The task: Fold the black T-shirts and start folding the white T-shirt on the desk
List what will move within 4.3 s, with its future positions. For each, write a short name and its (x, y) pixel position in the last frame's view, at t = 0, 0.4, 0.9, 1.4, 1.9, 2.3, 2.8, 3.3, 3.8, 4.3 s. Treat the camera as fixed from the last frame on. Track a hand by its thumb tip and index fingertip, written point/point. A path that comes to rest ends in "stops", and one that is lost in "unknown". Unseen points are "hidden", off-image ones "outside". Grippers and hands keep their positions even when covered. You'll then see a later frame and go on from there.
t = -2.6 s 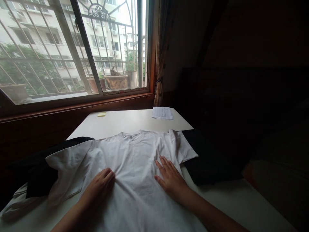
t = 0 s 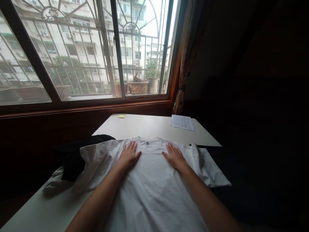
left hand: (141, 152)/(137, 144) (137, 146)/(133, 139) (136, 146)/(134, 139) (136, 148)/(135, 141) (137, 145)/(134, 139) (137, 144)/(134, 138) (137, 144)/(137, 138) (144, 146)/(144, 140) (141, 144)/(140, 138) (134, 143)/(133, 137)
right hand: (163, 152)/(167, 145) (167, 149)/(171, 142) stops

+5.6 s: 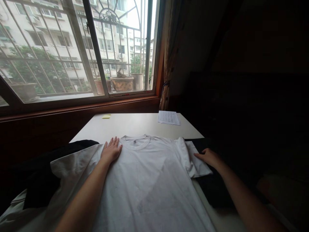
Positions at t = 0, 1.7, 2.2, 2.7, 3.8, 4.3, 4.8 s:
right hand: (195, 154)/(201, 154) (199, 157)/(205, 146) (199, 153)/(210, 145) (183, 150)/(172, 145) (191, 179)/(187, 176) (192, 178)/(187, 178) (187, 182)/(183, 182)

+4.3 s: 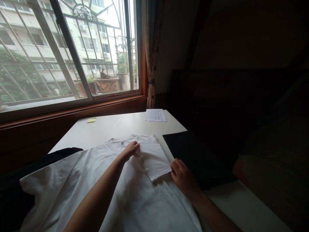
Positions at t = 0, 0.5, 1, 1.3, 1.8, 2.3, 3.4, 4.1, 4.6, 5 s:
white T-shirt: (124, 188) (125, 187) (126, 183) (127, 180) (128, 180) (127, 181) (126, 179) (128, 181) (127, 187) (124, 193)
left hand: (138, 147)/(139, 150) (135, 156)/(135, 155) (151, 139)/(151, 133) (155, 137)/(155, 130) (158, 150)/(161, 144) (159, 150)/(162, 143) (159, 144)/(160, 138) (156, 152)/(159, 144) (140, 159)/(140, 149) (135, 175)/(137, 161)
right hand: (175, 170)/(171, 170) (171, 174)/(167, 175) (171, 175)/(168, 174) (171, 175)/(165, 173) (163, 183)/(156, 174) (161, 180)/(158, 180) (160, 200)/(152, 177) (161, 194)/(154, 177) (163, 182)/(155, 176) (150, 157)/(152, 146)

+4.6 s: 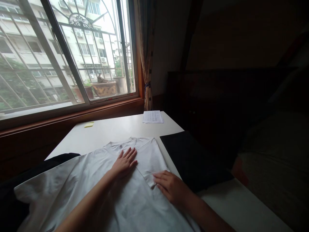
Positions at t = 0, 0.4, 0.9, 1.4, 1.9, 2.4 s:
white T-shirt: (124, 191) (121, 197) (119, 196) stops
left hand: (137, 161)/(137, 151) (132, 178)/(134, 164) (104, 184)/(104, 169) (65, 188)/(69, 173) (24, 189)/(21, 188) (64, 154)/(65, 154)
right hand: (159, 184)/(152, 178) (147, 159)/(149, 148) (142, 152)/(147, 143) (143, 151)/(148, 143) stops

